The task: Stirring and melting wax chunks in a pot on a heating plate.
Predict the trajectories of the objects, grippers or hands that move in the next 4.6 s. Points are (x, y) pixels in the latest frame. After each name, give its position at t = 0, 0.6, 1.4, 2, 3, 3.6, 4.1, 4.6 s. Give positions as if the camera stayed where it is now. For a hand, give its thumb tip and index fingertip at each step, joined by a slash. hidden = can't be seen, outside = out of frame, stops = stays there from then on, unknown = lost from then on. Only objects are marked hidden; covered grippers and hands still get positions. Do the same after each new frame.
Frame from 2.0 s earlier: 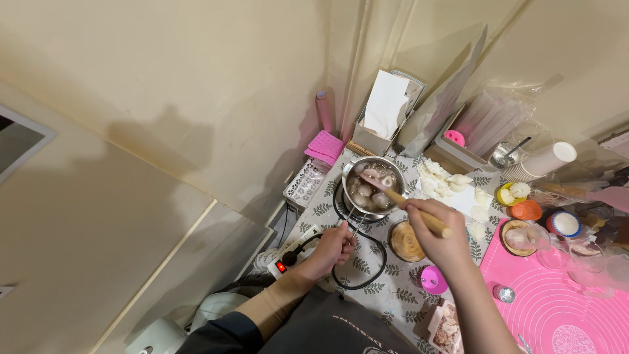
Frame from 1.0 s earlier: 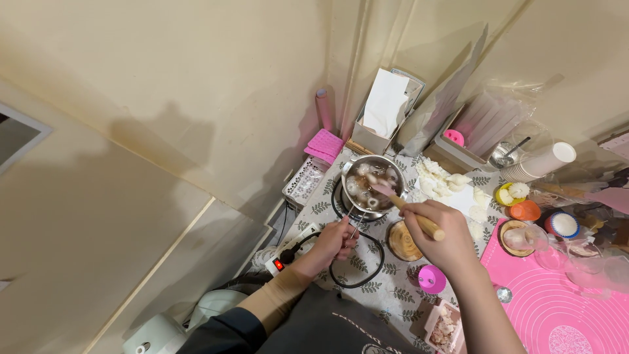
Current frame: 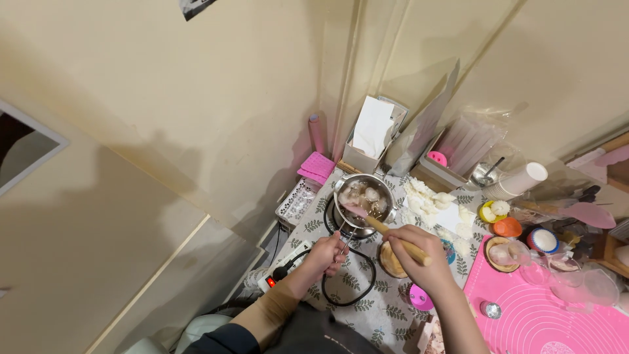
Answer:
pink silicone spatula with wooden handle: (383, 229) (403, 244) (388, 232) (389, 228) (387, 213) (382, 215) (386, 221) (393, 207)
small steel pot with wire handle: (365, 202) (375, 207) (370, 201) (360, 193) (356, 190) stops
left hand: (337, 232)/(345, 253) (346, 233)/(351, 255) (344, 230)/(351, 251) (339, 227)/(348, 246) (336, 225)/(347, 244) (335, 222)/(345, 241) stops
right hand: (392, 241)/(387, 239) (416, 251)/(409, 246) (396, 243)/(392, 239) (396, 239)/(391, 234) (392, 221)/(387, 217) (388, 226)/(382, 223) (395, 224)/(390, 224) (401, 214)/(396, 211)

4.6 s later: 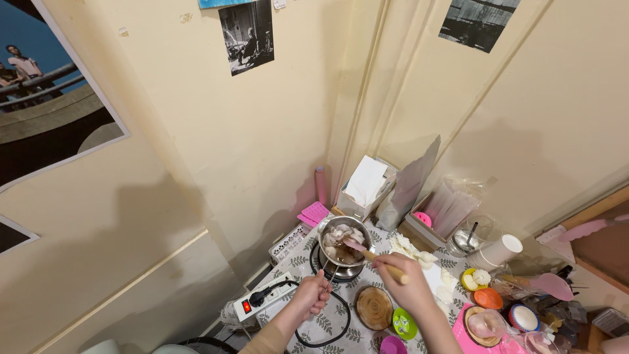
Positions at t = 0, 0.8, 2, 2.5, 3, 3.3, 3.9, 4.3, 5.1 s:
pink silicone spatula with wooden handle: (374, 259) (382, 263) (370, 261) (366, 262) (362, 267) (371, 262) (367, 261) (367, 267) (366, 262)
right hand: (379, 266)/(376, 263) (391, 269)/(386, 268) (378, 268)/(374, 266) (374, 270)/(369, 267) (373, 276)/(367, 274) (376, 269)/(373, 265) (373, 269)/(369, 267) (376, 274)/(371, 273) (371, 272)/(367, 269)

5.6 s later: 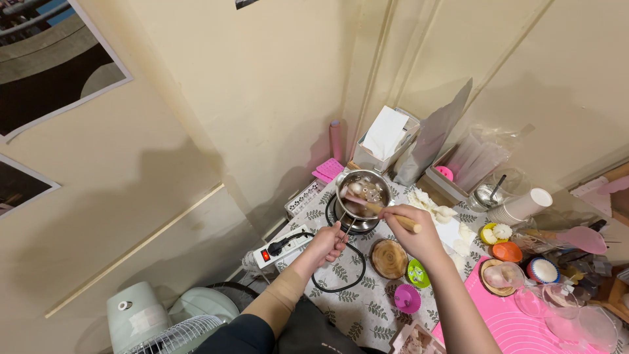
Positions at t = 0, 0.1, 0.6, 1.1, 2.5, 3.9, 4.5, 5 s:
pink silicone spatula with wooden handle: (379, 210) (383, 209) (383, 214) (388, 218) (382, 210) (389, 210) (407, 198) (424, 214)
right hand: (387, 218)/(382, 217) (389, 216)/(385, 214) (389, 222)/(385, 220) (394, 223)/(389, 221) (389, 216)/(386, 216) (395, 212)/(390, 213) (414, 194)/(416, 193) (453, 199)/(437, 211)

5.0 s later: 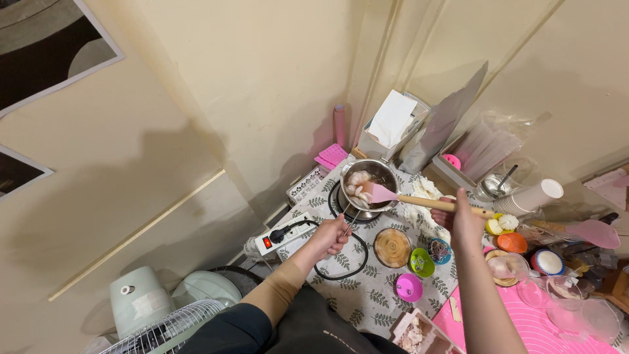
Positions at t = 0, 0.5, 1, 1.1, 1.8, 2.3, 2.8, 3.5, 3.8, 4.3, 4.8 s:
pink silicone spatula with wooden handle: (430, 204) (423, 217) (422, 226) (423, 226) (409, 214) (385, 221) (384, 225) (404, 223) (406, 215) (420, 216) (420, 222)
right hand: (462, 189)/(445, 200) (459, 223)/(443, 221) (460, 238)/(446, 234) (462, 238)/(448, 235) (429, 209)/(420, 210) (385, 232)/(384, 229) (385, 243)/(383, 238) (414, 240)/(410, 237) (415, 219)/(417, 216) (457, 219)/(439, 220) (459, 224)/(443, 224)

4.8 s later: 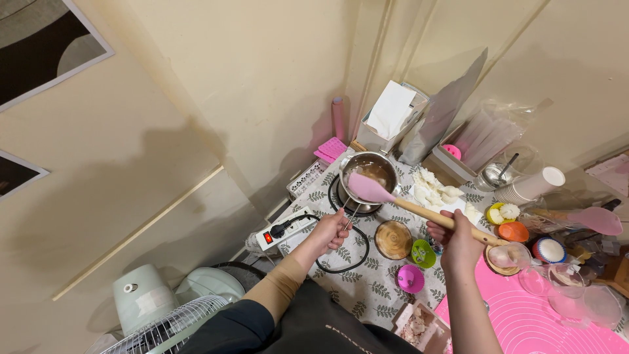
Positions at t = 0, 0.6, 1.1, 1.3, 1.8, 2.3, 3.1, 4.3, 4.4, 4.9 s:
pink silicone spatula with wooden handle: (422, 211) (395, 209) (402, 203) (398, 205) (403, 206) (395, 208) (393, 211) (397, 207) (402, 208) (396, 209)
right hand: (461, 212)/(445, 213) (401, 216)/(401, 215) (422, 194)/(414, 199) (412, 194)/(406, 201) (406, 212)/(409, 211) (402, 204)/(403, 209) (401, 208)/(398, 208) (402, 211)/(404, 209) (413, 207)/(413, 205) (403, 207)/(404, 208)

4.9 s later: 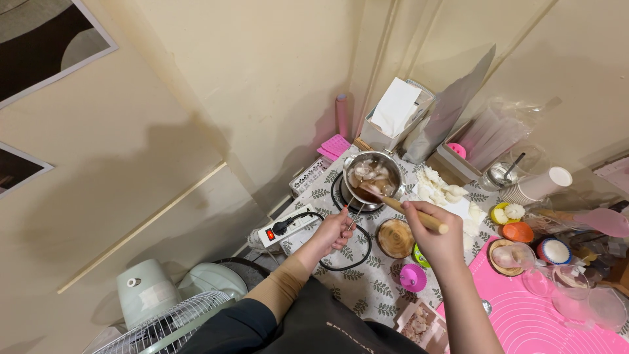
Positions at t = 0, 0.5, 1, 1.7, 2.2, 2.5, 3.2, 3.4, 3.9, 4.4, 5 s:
right hand: (408, 206)/(408, 206) (421, 204)/(420, 204) (414, 205)/(416, 205) (411, 203)/(412, 205) (414, 203)/(408, 204) (415, 202)/(413, 205) (416, 200)/(410, 205) (411, 204)/(413, 203) (413, 204)/(409, 207) (417, 203)/(416, 202) (420, 204)/(420, 203)

